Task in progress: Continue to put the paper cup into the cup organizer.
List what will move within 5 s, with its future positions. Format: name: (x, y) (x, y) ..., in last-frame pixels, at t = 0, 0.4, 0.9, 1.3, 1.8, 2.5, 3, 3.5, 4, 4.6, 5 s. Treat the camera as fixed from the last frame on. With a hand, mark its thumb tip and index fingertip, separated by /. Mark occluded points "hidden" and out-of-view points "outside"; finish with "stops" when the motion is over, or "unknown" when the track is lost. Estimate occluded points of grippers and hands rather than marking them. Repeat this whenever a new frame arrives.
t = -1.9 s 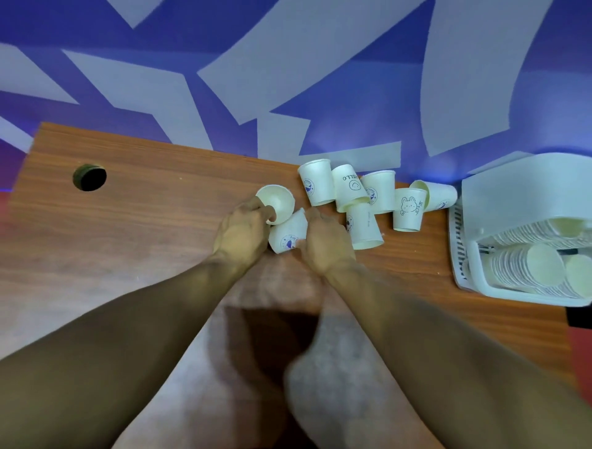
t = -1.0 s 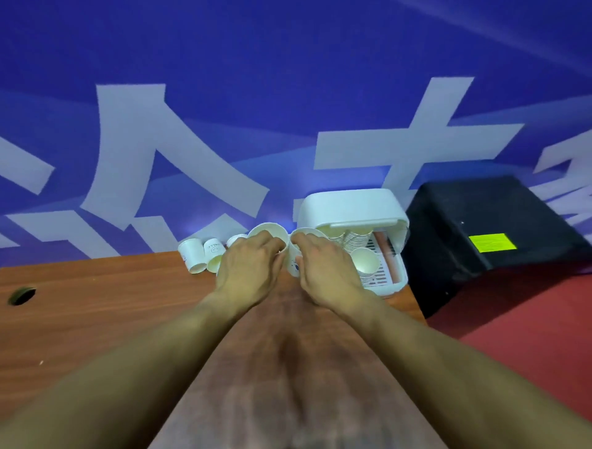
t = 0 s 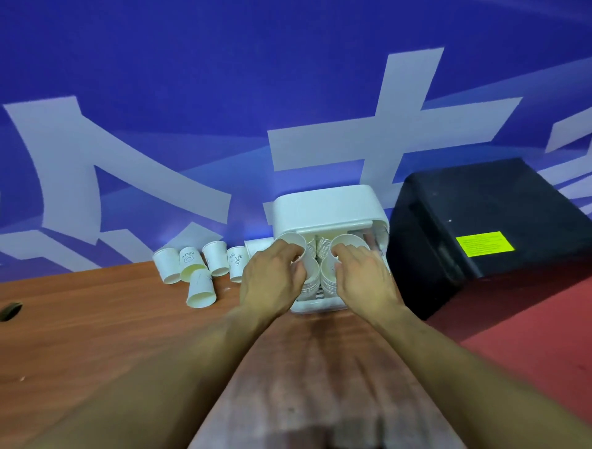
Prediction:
white paper cup: (292, 247) (288, 249) (288, 255) (294, 262) stops
white paper cup with blue logo: (347, 247) (335, 260) (325, 262) (327, 261) (328, 262) (335, 265) stops
left hand: (298, 264)/(302, 258) (293, 263)/(296, 259) (296, 266)/(298, 266) (301, 278)/(299, 281) (305, 299)/(305, 268) (269, 303)/(271, 281) (134, 329)/(137, 302) (128, 315)/(132, 302) (146, 272)/(146, 272) (176, 267)/(159, 253) (163, 271)/(154, 265)
right hand: (343, 266)/(336, 256) (333, 273)/(326, 266) (322, 281)/(322, 274) (319, 278)/(319, 269) (320, 282)/(318, 272) (284, 293)/(285, 281) (179, 313)/(180, 295) (166, 325)/(170, 309) (180, 313)/(189, 299) (192, 315)/(203, 302) (193, 305)/(197, 293)

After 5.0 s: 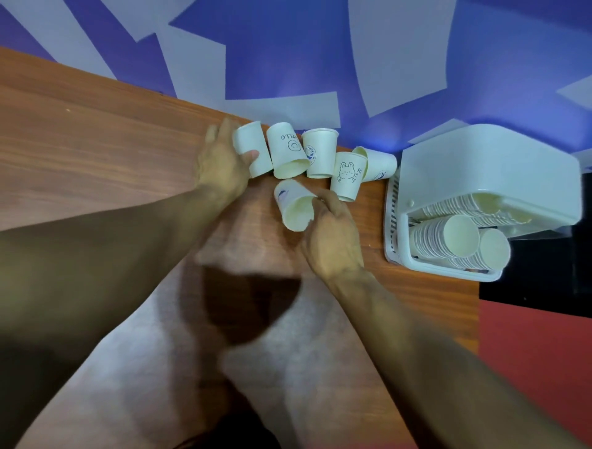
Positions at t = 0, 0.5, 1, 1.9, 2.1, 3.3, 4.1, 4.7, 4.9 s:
white paper cup with blue logo: (253, 149) (242, 157) (278, 206) (564, 257) (547, 242) (480, 234) (458, 238) (468, 244) (468, 244)
white paper cup with blue logo: (296, 205) (294, 204) (342, 225) outside (563, 243) (484, 243) (478, 246) (498, 251) (498, 251)
left hand: (255, 150)/(239, 132) (237, 166)/(233, 164) (295, 224)/(282, 222) (578, 292)/(575, 289) (558, 275)/(556, 273) (496, 253)/(490, 257) (468, 261)/(468, 251) (464, 262)/(467, 239) (394, 240)/(393, 217)
right hand: (312, 231)/(312, 212) (309, 239)/(309, 230) (355, 269)/(362, 263) outside (589, 283)/(578, 272) (489, 270)/(487, 249) (482, 268)/(482, 245) (488, 266)/(490, 247) (431, 256)/(434, 234)

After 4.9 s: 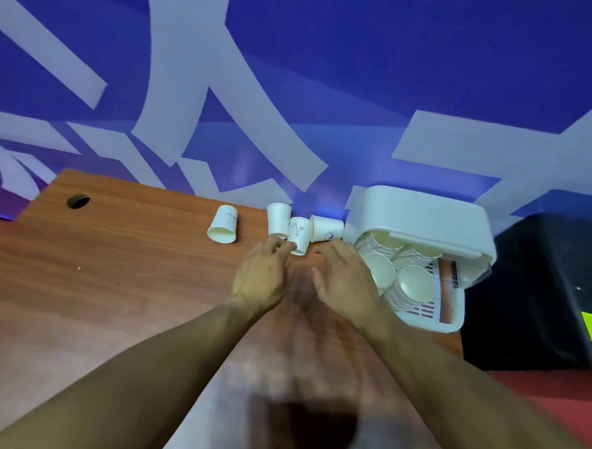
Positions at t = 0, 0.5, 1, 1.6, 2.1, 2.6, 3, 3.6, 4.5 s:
HELLO smiley paper cup: (223, 224) (223, 224) (228, 228) (229, 220) (296, 227) (418, 253) (408, 256) (392, 256) (385, 264)
white paper cup with blue logo: (278, 219) (278, 219) (273, 224) (270, 218) (348, 232) (508, 268) (463, 263) (424, 277) (412, 275)
left hand: (292, 261)/(294, 246) (236, 230)/(235, 221) (224, 231)/(222, 228) (229, 227)/(229, 214) (296, 245)/(296, 236) (427, 278)/(424, 270) (417, 276)/(415, 269) (397, 276)/(399, 268) (395, 282)/(385, 284)
right hand: (318, 271)/(317, 254) (270, 230)/(274, 214) (266, 228)/(272, 207) (256, 219)/(264, 216) (345, 257)/(347, 255) (519, 305)/(500, 289) (470, 291)/(462, 279) (431, 297)/(421, 287) (405, 306)/(404, 283)

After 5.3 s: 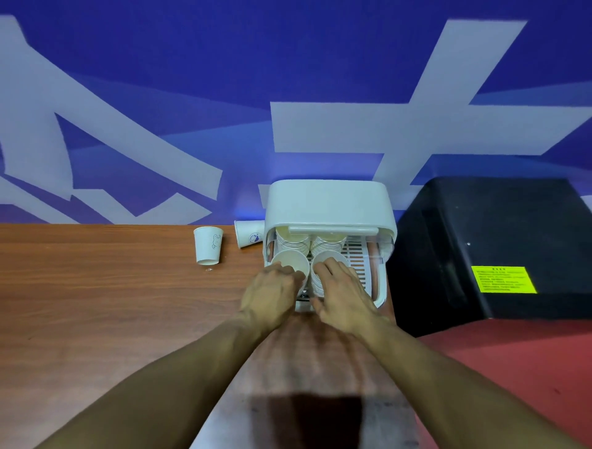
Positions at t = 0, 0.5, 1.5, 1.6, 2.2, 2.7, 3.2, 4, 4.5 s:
paper cup with bunny drawing: (208, 245) (208, 245) (209, 245) (209, 247) (193, 239) (179, 225) (266, 244) (274, 248) (276, 247)
white paper cup with blue logo: (250, 232) (250, 232) (246, 226) (246, 226) (222, 220) (218, 217) (320, 232) (331, 263) (329, 265)
left hand: (291, 286)/(293, 291) (232, 269)/(237, 256) (206, 249)/(204, 224) (208, 253)/(204, 226) (183, 235)/(185, 233) (174, 229)/(164, 232) (261, 260)/(255, 261) (276, 264)/(274, 266) (280, 267)/(280, 268)
right hand: (315, 298)/(315, 277) (249, 278)/(246, 261) (228, 247)/(229, 238) (229, 250)/(229, 241) (205, 234)/(211, 233) (237, 261)/(226, 265) (333, 266)/(309, 239) (343, 285)/(319, 257) (325, 294)/(314, 267)

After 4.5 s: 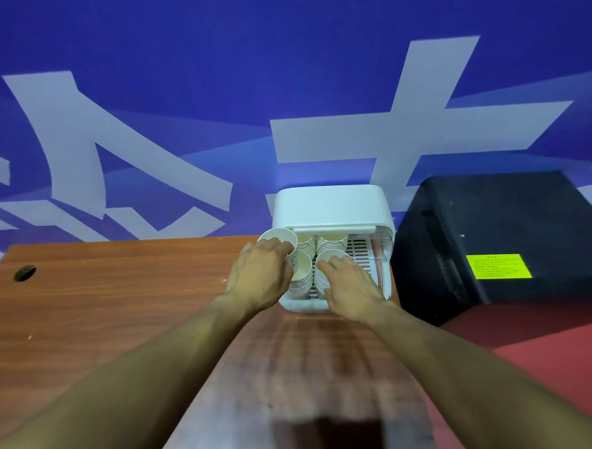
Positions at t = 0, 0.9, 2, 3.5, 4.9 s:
paper cup with bunny drawing: (280, 245) (294, 260) (296, 262) (311, 261) (374, 252)
stack of white paper cups: (300, 276) (300, 276) (297, 271) (310, 270) (370, 262)
stack of white paper cups: (323, 280) (323, 280) (331, 273) (363, 240) (364, 237)
left hand: (284, 262)/(284, 263) (297, 280)/(298, 284) (313, 282)/(288, 258) (322, 284)/(308, 255) (359, 276)/(361, 248)
right hand: (328, 288)/(317, 264) (322, 295)/(314, 268) (319, 291)/(339, 261) (356, 250)/(376, 239) (361, 280)/(384, 248)

